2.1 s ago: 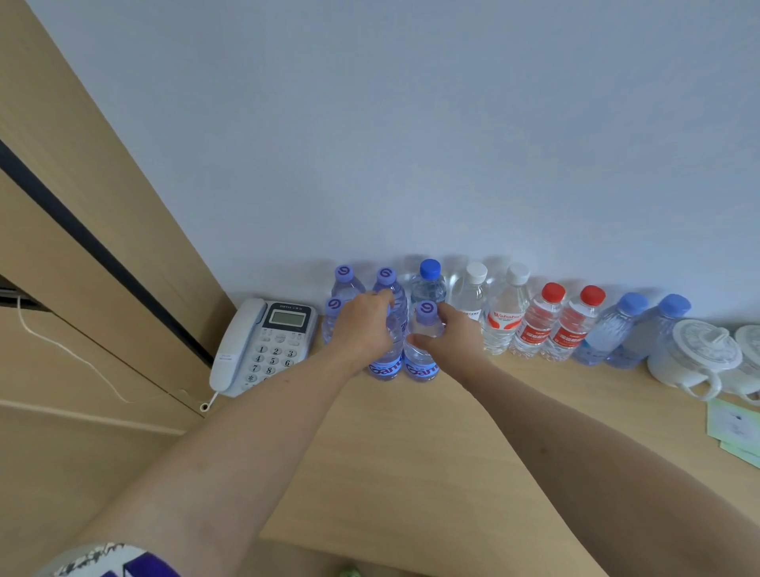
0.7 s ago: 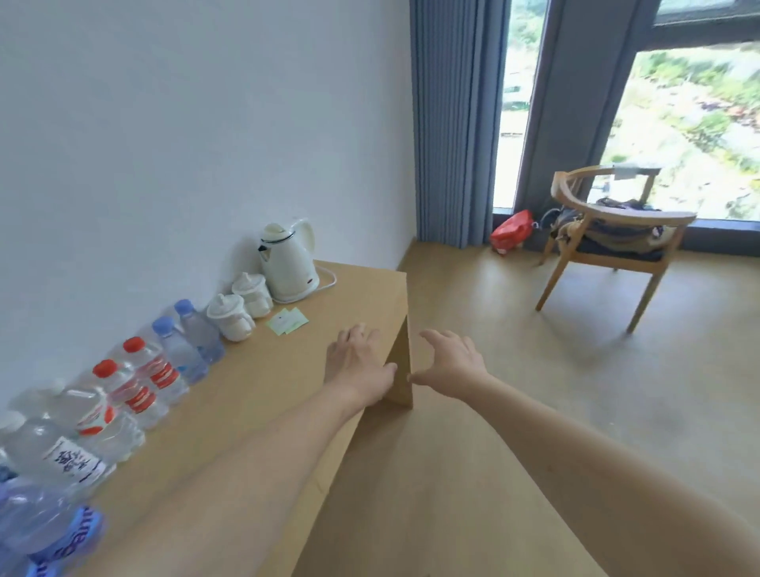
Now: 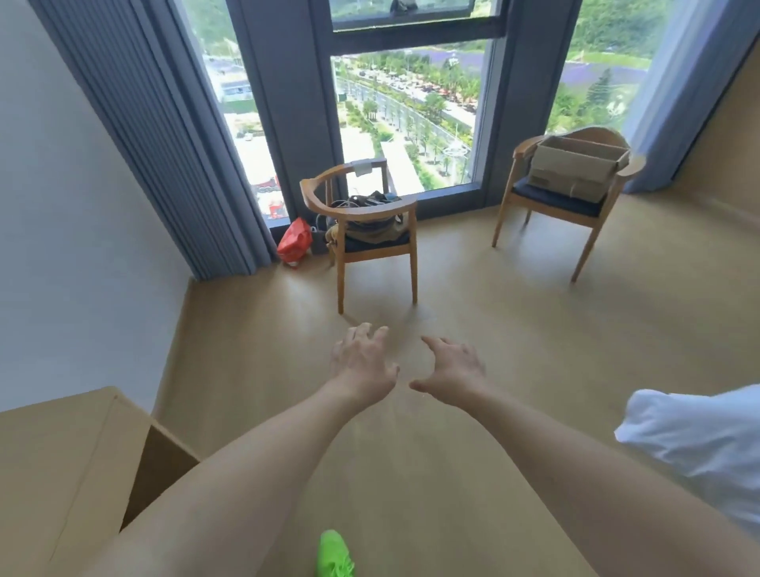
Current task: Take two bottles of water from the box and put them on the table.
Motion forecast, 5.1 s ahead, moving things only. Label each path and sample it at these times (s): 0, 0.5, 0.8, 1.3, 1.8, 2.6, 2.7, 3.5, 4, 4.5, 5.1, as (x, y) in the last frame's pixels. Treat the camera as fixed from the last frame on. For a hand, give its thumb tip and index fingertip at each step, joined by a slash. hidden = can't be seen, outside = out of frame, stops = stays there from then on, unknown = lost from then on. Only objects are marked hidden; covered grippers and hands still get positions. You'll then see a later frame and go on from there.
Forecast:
left hand: (398, 361)/(381, 324) (460, 267)/(458, 242) (463, 230)/(464, 212) (503, 193)/(502, 179) (538, 162)/(535, 153) (558, 130)/(559, 128) (564, 130)/(563, 127) (587, 129)/(583, 128) (581, 145)/(578, 145) (565, 164)/(566, 162) (557, 168)/(563, 165)
right hand: (406, 379)/(423, 331) (463, 278)/(488, 256) (466, 243)/(490, 223) (508, 200)/(528, 186) (534, 169)/(550, 159) (559, 140)/(575, 137) (563, 138)/(577, 135) (594, 133)/(604, 134) (588, 148)/(600, 150) (589, 168)/(599, 162) (593, 176)/(597, 171)

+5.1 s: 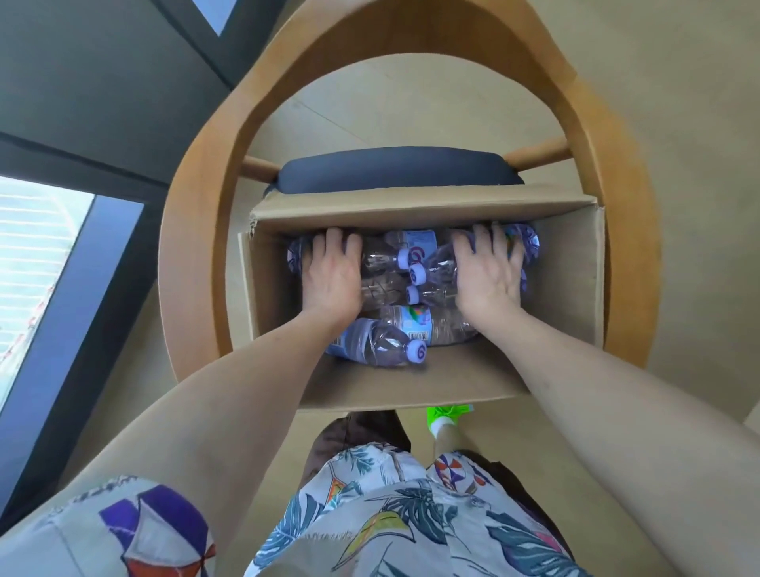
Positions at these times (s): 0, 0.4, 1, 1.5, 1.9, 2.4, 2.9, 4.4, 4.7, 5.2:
Ganten water bottle with purple cap: (348, 256) (347, 256) (352, 268) (434, 252) outside outside outside outside outside outside
Ganten water bottle with purple cap: (473, 257) (473, 262) (456, 271) (557, 276) outside outside outside outside outside outside
left hand: (345, 293)/(347, 251) (343, 281)/(348, 249) (352, 290)/(357, 255) (490, 276)/(466, 237) outside outside outside outside outside outside
right hand: (468, 295)/(463, 241) (474, 294)/(467, 247) (442, 312)/(469, 274) (567, 252)/(546, 254) outside outside outside outside outside outside

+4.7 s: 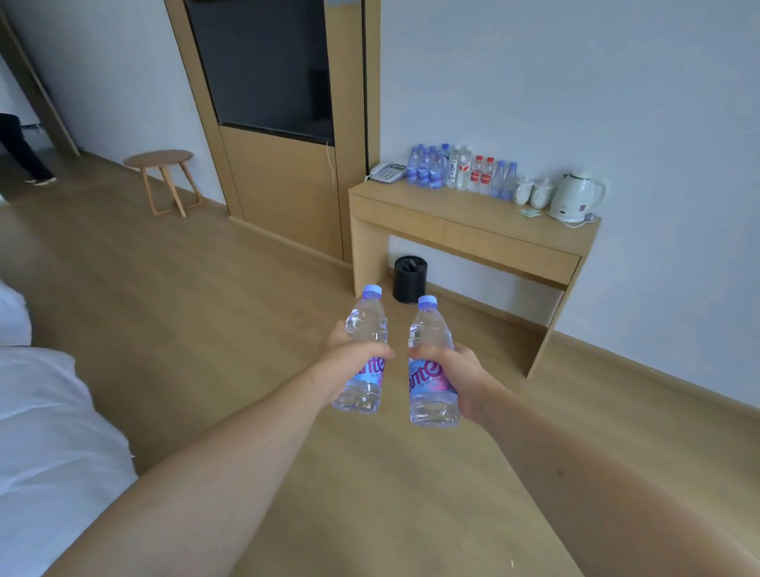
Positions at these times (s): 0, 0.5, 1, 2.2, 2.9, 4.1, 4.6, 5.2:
Ganten water bottle with purple cap: (363, 352) (397, 252) (411, 215) (424, 172) (446, 166) (447, 161) stops
Ganten water bottle with purple cap: (432, 365) (443, 284) (444, 256) (452, 205) (467, 201) (465, 194) stops
left hand: (396, 354)/(367, 331) (418, 255)/(397, 247) (428, 219)/(414, 214) (437, 163)/(427, 180) (453, 169)/(450, 167) (448, 166)/(451, 160) stops
right hand: (405, 356)/(420, 357) (428, 255)/(438, 262) (430, 223)/(437, 231) (446, 163)/(442, 180) (457, 166)/(465, 173) (456, 166)/(465, 164) stops

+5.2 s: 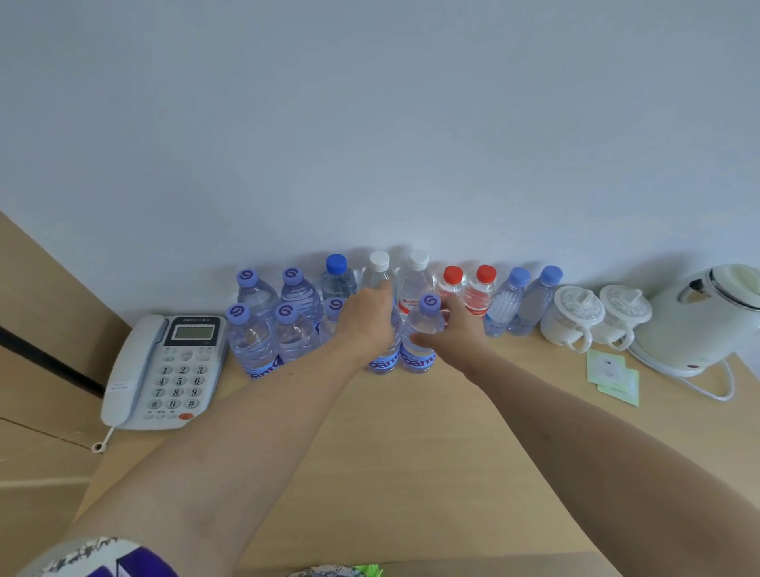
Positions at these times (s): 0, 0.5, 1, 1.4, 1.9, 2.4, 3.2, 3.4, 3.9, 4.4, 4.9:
Ganten water bottle with purple cap: (422, 335) (398, 325) (398, 325) hidden hidden hidden hidden hidden hidden hidden hidden
left hand: (376, 322)/(383, 303) (490, 331)/(494, 297) outside outside unknown
right hand: (413, 338)/(432, 306) (505, 379)/(533, 335) outside unknown

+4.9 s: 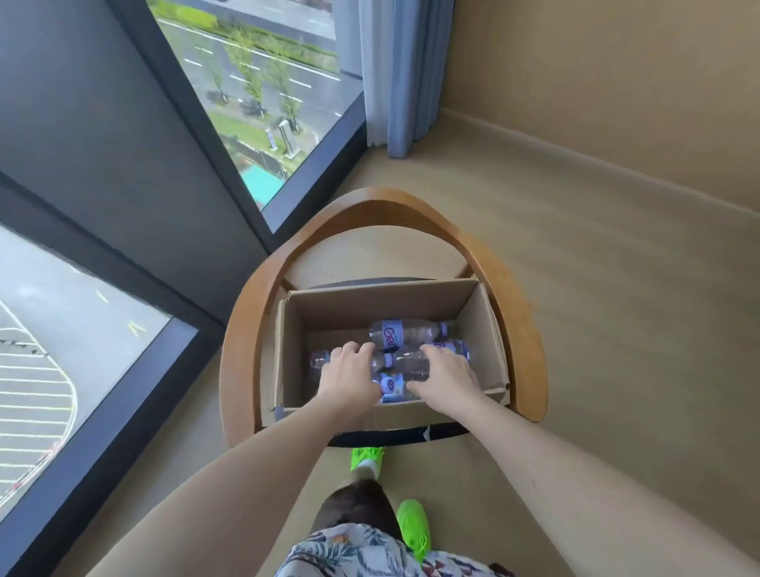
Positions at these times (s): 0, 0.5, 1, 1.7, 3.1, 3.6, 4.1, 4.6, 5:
Ganten water bottle with purple cap: (356, 388) (360, 387) (360, 391) (378, 333) (358, 356) (374, 329) (629, 393) outside hidden
Ganten water bottle with purple cap: (430, 358) (428, 349) (431, 355) (419, 342) (418, 349) (439, 328) (745, 446) outside hidden
left hand: (372, 384)/(369, 353) (367, 392)/(378, 365) (366, 399)/(379, 381) (398, 312)/(400, 323) (385, 338)/(380, 354) (409, 317)/(400, 335) (713, 397)/(661, 375) outside unknown
right hand: (406, 381)/(422, 345) (417, 375)/(417, 345) (435, 366)/(425, 342) (437, 341)/(435, 333) (404, 331)/(418, 345) (438, 301)/(424, 317) (734, 422)/(714, 435) outside unknown

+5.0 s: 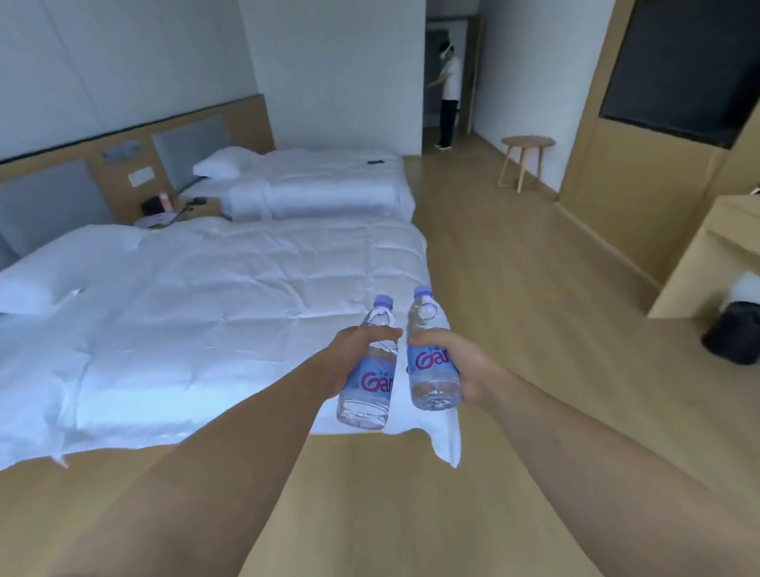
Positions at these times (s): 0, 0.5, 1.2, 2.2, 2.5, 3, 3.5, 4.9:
Ganten water bottle with purple cap: (370, 366) (513, 285) (690, 240) outside outside outside outside outside
Ganten water bottle with purple cap: (431, 352) (568, 293) (747, 248) outside outside outside outside outside
left hand: (405, 337)/(393, 342) (550, 270)/(538, 278) (733, 227)/(715, 240) outside outside outside outside outside
right hand: (407, 346)/(408, 347) (549, 278)/(551, 289) (731, 232)/(724, 247) outside outside outside outside outside

